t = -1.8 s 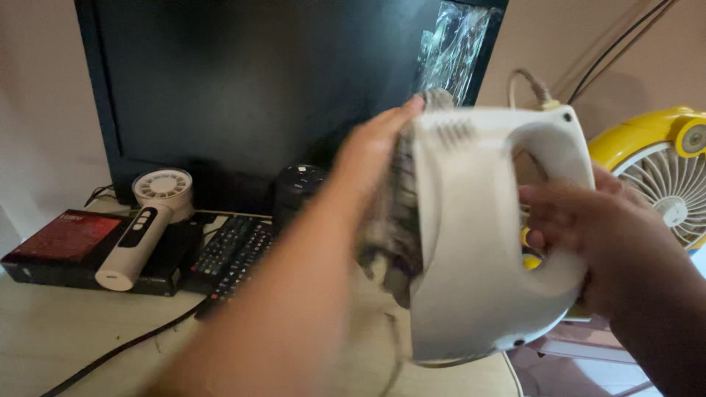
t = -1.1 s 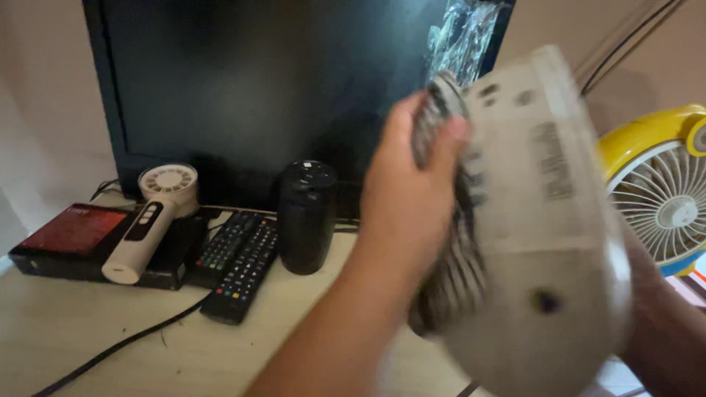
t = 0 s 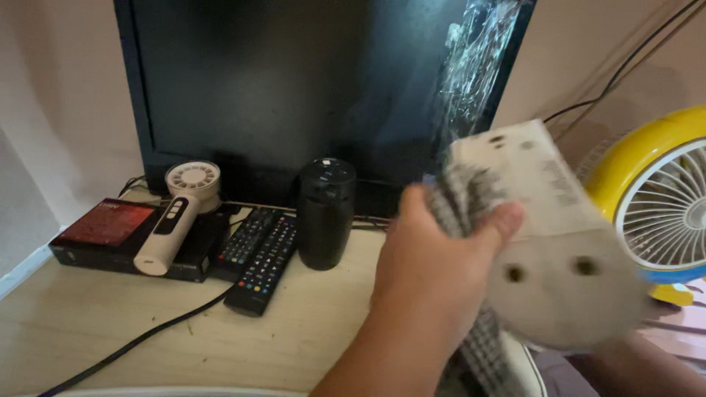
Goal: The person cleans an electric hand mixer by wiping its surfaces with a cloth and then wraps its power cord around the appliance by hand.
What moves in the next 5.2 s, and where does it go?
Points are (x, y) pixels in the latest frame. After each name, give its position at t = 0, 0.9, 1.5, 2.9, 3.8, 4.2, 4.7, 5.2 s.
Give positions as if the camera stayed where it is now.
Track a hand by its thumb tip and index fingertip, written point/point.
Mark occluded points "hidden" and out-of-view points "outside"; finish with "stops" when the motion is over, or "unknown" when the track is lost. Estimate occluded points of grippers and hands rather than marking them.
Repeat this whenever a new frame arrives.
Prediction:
white electric hand mixer: (546, 237) (442, 253) (466, 238) (477, 250) (461, 266) (448, 265) (464, 279) (427, 211)
gray checkered cloth: (469, 248) (440, 311) (385, 319) (356, 290) (330, 242) (312, 232) (343, 225) (376, 236)
left hand: (513, 202)/(450, 186) (513, 293)/(400, 254) (431, 176)/(449, 208) (462, 230)/(449, 196) (467, 213)/(476, 204) (466, 179)/(436, 169) (455, 181)/(448, 187) (497, 211)/(492, 212)
right hand: (509, 215)/(476, 210) (468, 239)/(447, 240) (485, 293)/(485, 230) (478, 283)/(490, 256) (462, 280)/(473, 265) (448, 292)/(482, 248) (439, 291)/(459, 277) (440, 290)/(458, 267)

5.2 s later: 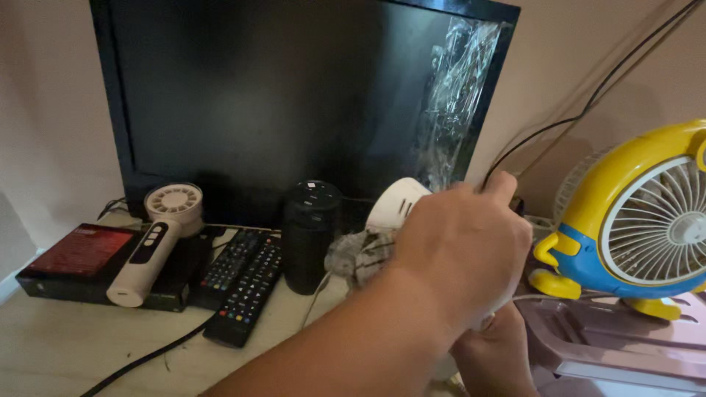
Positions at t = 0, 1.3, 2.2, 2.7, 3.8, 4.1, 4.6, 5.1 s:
white electric hand mixer: (414, 226) (426, 235) (422, 238) (436, 250) (445, 248) (431, 247) (431, 242) (436, 237)
gray checkered cloth: (362, 256) (443, 252) (473, 263) (442, 244) (412, 254) (400, 323) (390, 318) (394, 301)
left hand: (484, 229)/(479, 229) (454, 283)/(448, 230) (455, 278)/(465, 234) (441, 275)/(445, 222) (403, 241)/(373, 209) (398, 302)/(373, 285) (403, 323)/(386, 292) (411, 302)/(395, 259)
right hand: (429, 308)/(447, 283) (439, 309)/(453, 267) (441, 304)/(454, 267) (440, 307)/(457, 273) (439, 294)/(452, 260) (430, 267)/(442, 259) (438, 237)/(455, 238) (440, 235)/(459, 239)

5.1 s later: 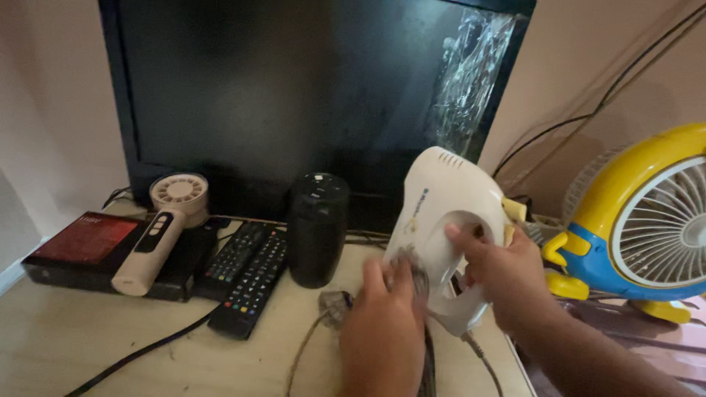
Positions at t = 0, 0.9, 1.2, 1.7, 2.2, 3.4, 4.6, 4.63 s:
white electric hand mixer: (447, 234) (463, 233) (450, 231) (466, 232) (469, 266) (466, 316) (443, 275) (443, 275)
gray checkered cloth: (403, 298) (426, 276) (372, 306) (425, 295) (414, 289) (446, 337) (412, 352) (415, 352)
left hand: (420, 299)/(404, 255) (438, 229)/(433, 201) (409, 324)/(419, 286) (442, 278)/(432, 232) (428, 199)/(407, 193) (468, 294)/(447, 265) (389, 277)/(361, 262) (393, 280)/(364, 266)
right hand: (452, 231)/(471, 236) (461, 226)/(474, 231) (463, 224)/(475, 234) (474, 224)/(483, 235) (465, 291)/(478, 244) (474, 337)/(471, 299) (478, 295)/(474, 216) (483, 283)/(472, 224)

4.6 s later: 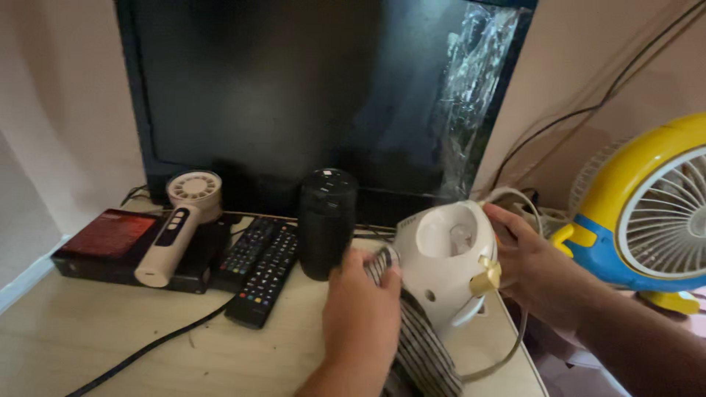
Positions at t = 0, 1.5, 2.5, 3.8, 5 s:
white electric hand mixer: (443, 265) (476, 301) (471, 302) (453, 298) (456, 301)
gray checkered cloth: (417, 336) (430, 331) (429, 289) (410, 280) (428, 281)
left hand: (395, 269)/(368, 257) (476, 289)/(483, 276) (447, 238)/(439, 221) (429, 244)/(429, 221) (459, 243)/(443, 229)
right hand: (482, 271)/(472, 216) (484, 228)/(474, 246) (480, 211)/(462, 231) (480, 218)/(468, 244) (481, 216)/(470, 243)

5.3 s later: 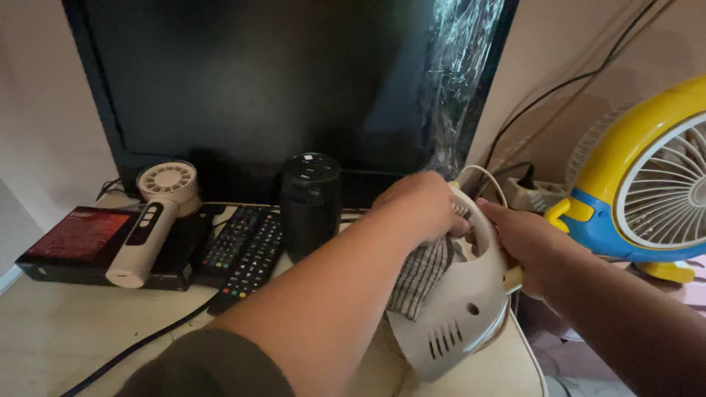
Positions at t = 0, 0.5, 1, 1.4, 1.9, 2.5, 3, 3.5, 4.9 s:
white electric hand mixer: (458, 289) (449, 288) (465, 290) (471, 278) (458, 277) (440, 280) (450, 273) (454, 287) (458, 293)
gray checkered cloth: (421, 273) (420, 263) (444, 284) (439, 273) (423, 277) (400, 303) (422, 319) (426, 265) (425, 282)
left hand: (458, 227)/(430, 209) (454, 216)/(431, 202) (502, 226)/(489, 204) (488, 199)/(485, 176) (466, 196)/(458, 174) (495, 289)/(510, 261) (486, 287)/(510, 258) (420, 178)/(400, 169) (471, 224)/(470, 229)
right hand: (479, 202)/(464, 226) (475, 198)/(461, 221) (481, 213)/(461, 220) (510, 202)/(483, 211) (551, 178)/(456, 191) (550, 186)/(476, 213) (556, 182)/(466, 204) (473, 200)/(455, 212) (482, 200)/(452, 221)

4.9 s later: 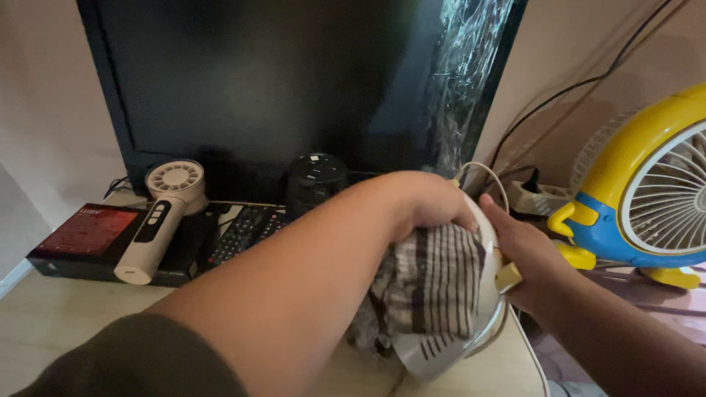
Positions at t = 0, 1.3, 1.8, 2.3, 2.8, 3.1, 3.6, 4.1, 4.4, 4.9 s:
white electric hand mixer: (458, 292) (457, 291) (437, 285) (453, 284) (447, 279) (440, 275) (439, 274) (439, 274) (446, 291) (452, 288)
gray checkered cloth: (425, 281) (413, 274) (416, 247) (416, 279) (403, 272) (373, 250) (381, 240) (399, 238) (424, 257) (430, 245)
left hand: (471, 223)/(470, 228) (467, 213)/(462, 214) (468, 227)/(471, 221) (452, 227)/(455, 212) (426, 217)/(431, 201) (414, 196)/(413, 188) (415, 201)/(426, 183) (416, 181)/(421, 171) (452, 201)/(450, 191) (448, 188)/(434, 179)
right hand: (482, 199)/(452, 221) (485, 206)/(458, 225) (476, 200)/(451, 212) (460, 187)/(439, 206) (460, 194)/(440, 212) (463, 191)/(447, 212) (464, 192)/(446, 211) (462, 189)/(447, 217) (464, 189)/(441, 209) (470, 190)/(446, 209)

